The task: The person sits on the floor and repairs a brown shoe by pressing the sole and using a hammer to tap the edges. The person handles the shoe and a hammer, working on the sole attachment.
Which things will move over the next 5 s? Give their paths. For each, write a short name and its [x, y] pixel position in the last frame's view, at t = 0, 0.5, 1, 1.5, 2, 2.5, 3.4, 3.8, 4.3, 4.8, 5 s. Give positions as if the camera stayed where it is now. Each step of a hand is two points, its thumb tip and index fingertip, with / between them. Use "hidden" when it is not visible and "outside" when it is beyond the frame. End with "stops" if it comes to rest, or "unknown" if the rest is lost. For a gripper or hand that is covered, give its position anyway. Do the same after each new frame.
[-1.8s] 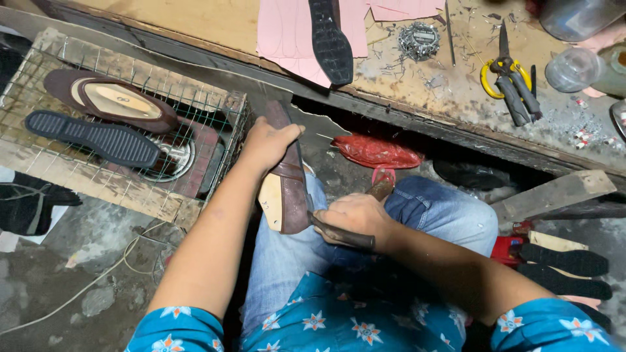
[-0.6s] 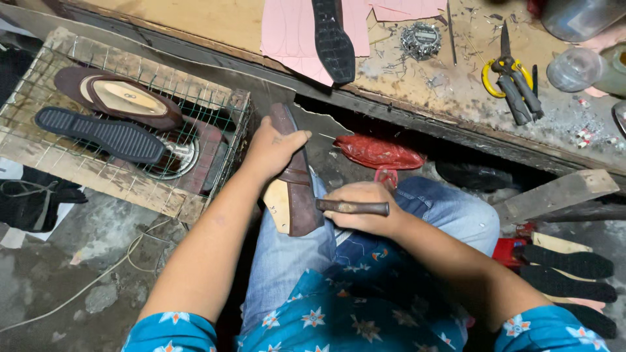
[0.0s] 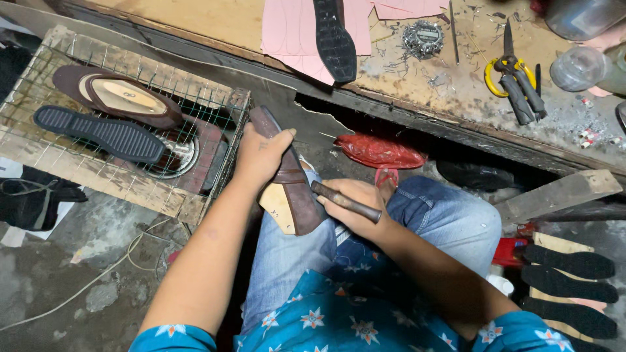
brown shoe on wooden last: [289, 178] [286, 179] [282, 178] [287, 177] [281, 176] [282, 175] [278, 167] [283, 171] [289, 173] [289, 173] [282, 173]
cobbler's hammer: [346, 202] [347, 234] [347, 234] [341, 215] [350, 237] [348, 234] [346, 195] [355, 201] [353, 195] [364, 210] [383, 211]
left hand: [294, 130]/[271, 124] [286, 132]/[272, 132] [281, 130]/[276, 134] [286, 125]/[273, 126] [277, 126]/[279, 138] [279, 125]/[281, 139] [270, 114]/[276, 123] [278, 117]/[281, 126] [286, 122]/[271, 122] [279, 125]/[266, 127] [244, 123]/[254, 135]
right hand: [324, 204]/[325, 188] [330, 226]/[329, 211] [328, 220]/[327, 204] [327, 215]/[327, 199] [333, 227]/[332, 212] [333, 229]/[333, 214] [323, 194]/[332, 186] [329, 199]/[335, 190] [326, 197]/[335, 194] [343, 219]/[355, 204] [358, 211]/[364, 198]

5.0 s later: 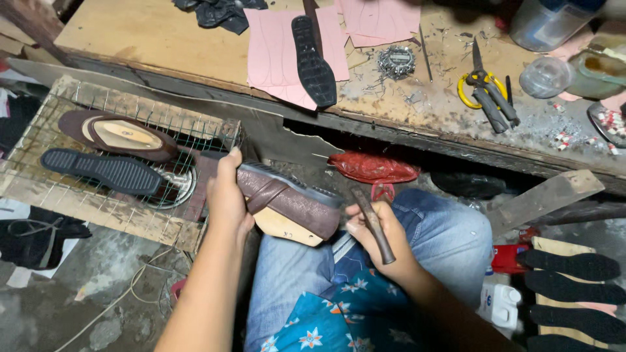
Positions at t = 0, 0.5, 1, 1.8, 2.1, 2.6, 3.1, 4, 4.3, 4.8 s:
brown shoe on wooden last: [274, 196] [260, 201] [255, 205] [263, 216] [268, 216] [266, 216] [266, 219] [302, 255] [313, 258] [306, 219]
cobbler's hammer: [374, 225] [364, 201] [372, 202] [382, 202] [380, 208] [387, 208] [384, 222] [338, 251] [372, 213] [385, 254]
left hand: [234, 151]/[245, 161] [205, 161]/[215, 164] [197, 167]/[211, 168] [206, 173]/[232, 173] [214, 174]/[242, 176] [211, 172]/[236, 175] [210, 160]/[223, 156] [284, 191]/[285, 183] [327, 233]/[302, 190] [320, 231]/[314, 181]
right hand: [350, 227]/[355, 214] [333, 212]/[342, 191] [337, 216]/[346, 192] [348, 213]/[350, 203] [343, 218]/[350, 202] [354, 217]/[348, 203] [352, 235]/[352, 225] [311, 244]/[333, 245] [341, 212]/[343, 209] [351, 262]/[370, 254]

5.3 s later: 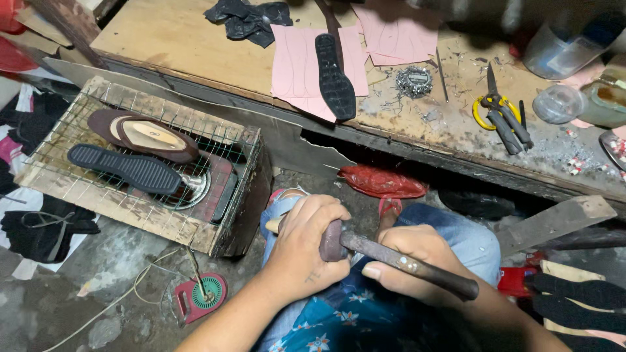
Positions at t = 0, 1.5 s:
brown shoe on wooden last: [331, 244] [269, 183]
cobbler's hammer: [409, 265] [370, 272]
left hand: [346, 261]/[344, 213] [295, 226]/[292, 183]
right hand: [372, 277]/[391, 272] [333, 257]/[346, 260]

